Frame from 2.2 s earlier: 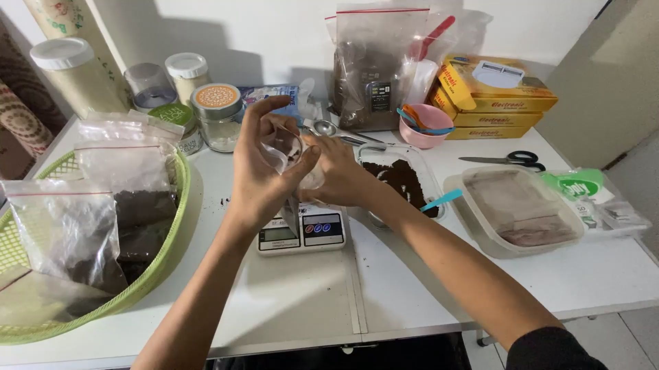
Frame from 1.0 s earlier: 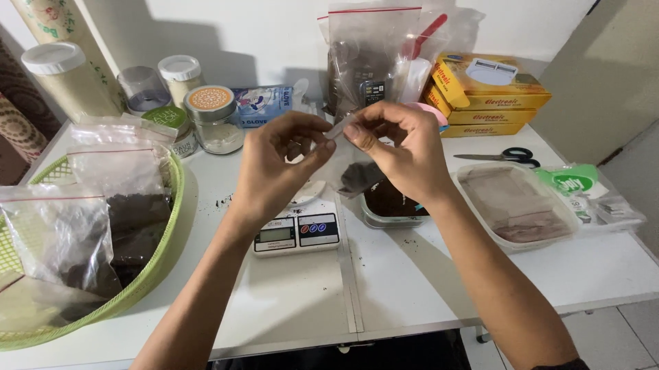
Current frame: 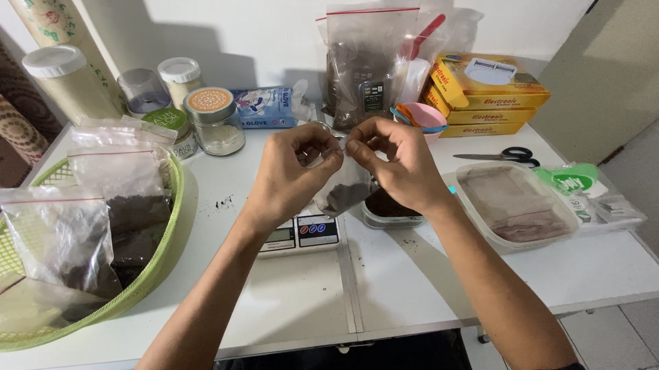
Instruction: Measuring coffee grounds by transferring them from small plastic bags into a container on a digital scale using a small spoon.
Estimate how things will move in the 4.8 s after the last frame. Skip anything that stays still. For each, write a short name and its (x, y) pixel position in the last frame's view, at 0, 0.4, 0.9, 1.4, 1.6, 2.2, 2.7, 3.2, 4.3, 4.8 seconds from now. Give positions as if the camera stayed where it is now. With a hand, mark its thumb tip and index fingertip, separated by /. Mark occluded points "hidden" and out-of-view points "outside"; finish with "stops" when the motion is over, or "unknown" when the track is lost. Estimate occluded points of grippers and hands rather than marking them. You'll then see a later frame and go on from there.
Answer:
small zip bag of coffee grounds: (342, 180) (346, 183) (352, 163) (339, 172) (326, 185) (333, 200) (306, 197) (178, 209) (77, 166) (106, 175)
left hand: (337, 155)/(341, 155) (338, 154)/(342, 149) (313, 159)/(314, 156) (298, 154)/(305, 154) (304, 156)/(313, 161) (326, 171)/(325, 166) (290, 169)/(287, 164) (175, 169)/(173, 159) (25, 147)/(19, 140) (110, 129)/(105, 99)
right hand: (346, 143)/(347, 148) (347, 138)/(349, 147) (374, 129)/(373, 134) (368, 140)/(365, 142) (341, 165)/(343, 149) (332, 168)/(339, 171) (313, 170)/(318, 170) (218, 182)/(249, 168) (235, 143)/(234, 152) (369, 163)/(378, 162)

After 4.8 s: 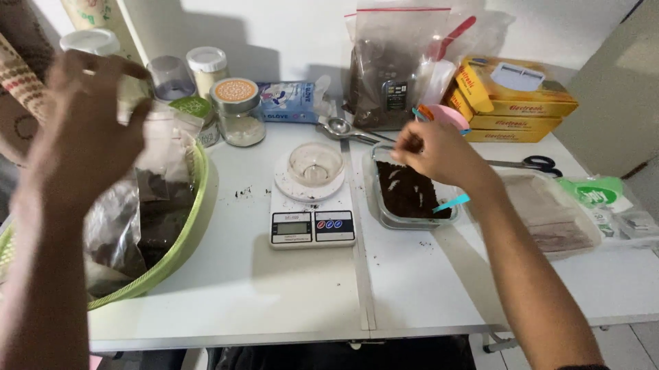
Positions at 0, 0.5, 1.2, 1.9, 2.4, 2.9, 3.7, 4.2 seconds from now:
small turquoise plastic spoon: (449, 205) (448, 200) (439, 154) (419, 172) (433, 164) (430, 167) (413, 162) (407, 155)
left hand: (147, 107)/(144, 77) (286, 135)/(297, 128) (259, 163)/(270, 159) (255, 163)/(265, 161) (251, 161)/(262, 163) (251, 147)/(272, 151) (250, 151)/(256, 148) (261, 155)/(253, 140)
right hand: (393, 156)/(401, 156) (441, 192)/(449, 182) (431, 141)/(428, 136) (406, 156)/(405, 149) (423, 146)/(423, 139) (424, 152)/(425, 149) (414, 148)/(414, 144) (403, 155)/(405, 148)

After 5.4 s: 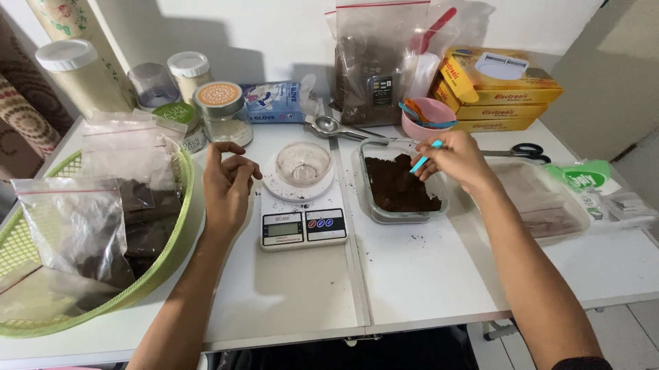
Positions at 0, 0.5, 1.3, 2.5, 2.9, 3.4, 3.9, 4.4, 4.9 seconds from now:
small turquoise plastic spoon: (420, 162) (421, 161) (417, 150) (345, 138) (322, 149) (424, 148) (417, 183) (426, 165) (423, 153)
left hand: (247, 166)/(244, 150) (249, 167)/(247, 151) (249, 172)/(250, 154) (235, 181)/(238, 178) (234, 176)/(235, 176) (239, 176)/(241, 177) (256, 171)/(265, 185) (254, 167)/(267, 191) (258, 166)/(269, 194)
right hand: (420, 151)/(414, 151) (428, 145)/(422, 146) (426, 132)/(421, 133) (355, 120)/(354, 114) (320, 145)/(314, 138) (429, 133)/(427, 126) (412, 175)/(406, 171) (432, 152)/(426, 150) (428, 137)/(424, 132)

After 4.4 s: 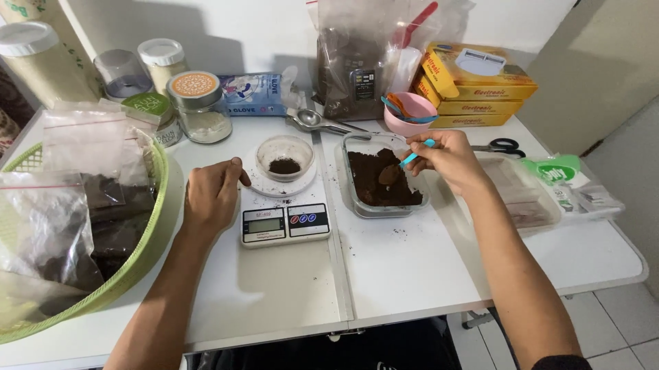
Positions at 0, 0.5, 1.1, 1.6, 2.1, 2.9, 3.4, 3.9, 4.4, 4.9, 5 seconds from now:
small turquoise plastic spoon: (408, 159) (405, 147) (410, 151) (399, 138) (311, 141) (402, 135) (380, 161) (374, 152) (395, 148) (389, 170) (388, 171)
left hand: (233, 161)/(247, 186) (237, 161)/(249, 189) (236, 161)/(249, 190) (236, 161)/(247, 192) (236, 160)/(246, 193) (234, 160)/(244, 193) (235, 161)/(245, 193) (236, 162)/(244, 194) (231, 165)/(218, 147) (212, 167)/(168, 139) (216, 169)/(164, 139)
right hand: (414, 146)/(408, 144) (409, 131)/(406, 126) (417, 138)/(415, 137) (405, 122)/(404, 121) (314, 132)/(309, 124) (410, 123)/(409, 119) (384, 153)/(379, 147) (376, 149)/(371, 149) (399, 138)/(395, 135) (386, 159)/(380, 158) (385, 160)/(379, 159)

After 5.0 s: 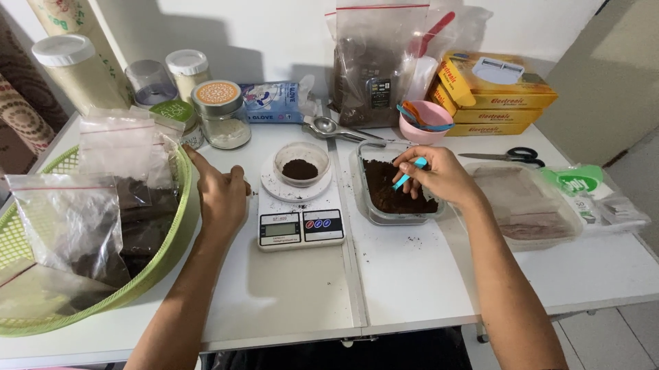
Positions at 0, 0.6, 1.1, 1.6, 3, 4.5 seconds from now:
small clear plastic cup: (301, 163) (301, 163) (301, 163) (301, 163) (301, 163) (371, 158)
small turquoise plastic spoon: (404, 179) (408, 176) (414, 168) (418, 167) (426, 164) (429, 163)
left hand: (237, 173)/(189, 144) (242, 170)/(229, 147) (241, 181)/(244, 183) (247, 188)/(246, 196) (272, 188)/(245, 195) (390, 192)/(361, 129)
right hand: (401, 168)/(395, 167) (407, 163)/(400, 162) (418, 153)/(412, 151) (423, 153)/(419, 151) (431, 150)/(427, 148) (432, 150)/(429, 147)

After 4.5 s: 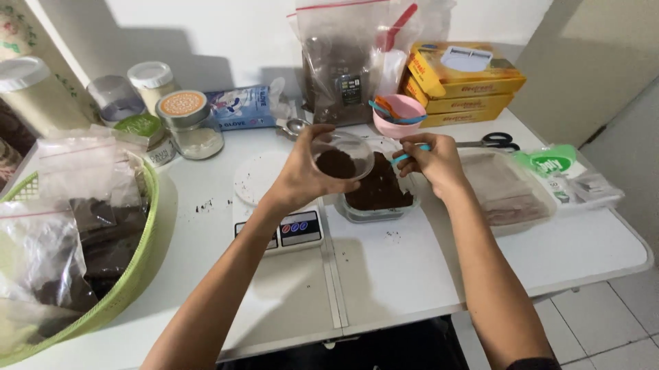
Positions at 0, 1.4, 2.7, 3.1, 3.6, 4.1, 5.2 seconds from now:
small clear plastic cup: (341, 157) (364, 153) (366, 150) (360, 137) (350, 131) (358, 131) (359, 138)
small turquoise plastic spoon: (403, 157) (404, 157) (400, 155) (390, 161) (408, 132) (388, 134) (389, 152)
left hand: (360, 190)/(328, 129) (371, 147)/(391, 137) (369, 181)/(371, 122) (387, 151)/(349, 126) (372, 121)/(339, 114) (387, 135)/(352, 107) (369, 175)/(364, 110)
right hand: (403, 144)/(402, 141) (406, 143)/(404, 140) (404, 141)/(401, 140) (387, 155)/(385, 150) (414, 125)/(417, 117) (397, 132)/(398, 122) (401, 142)/(394, 132)

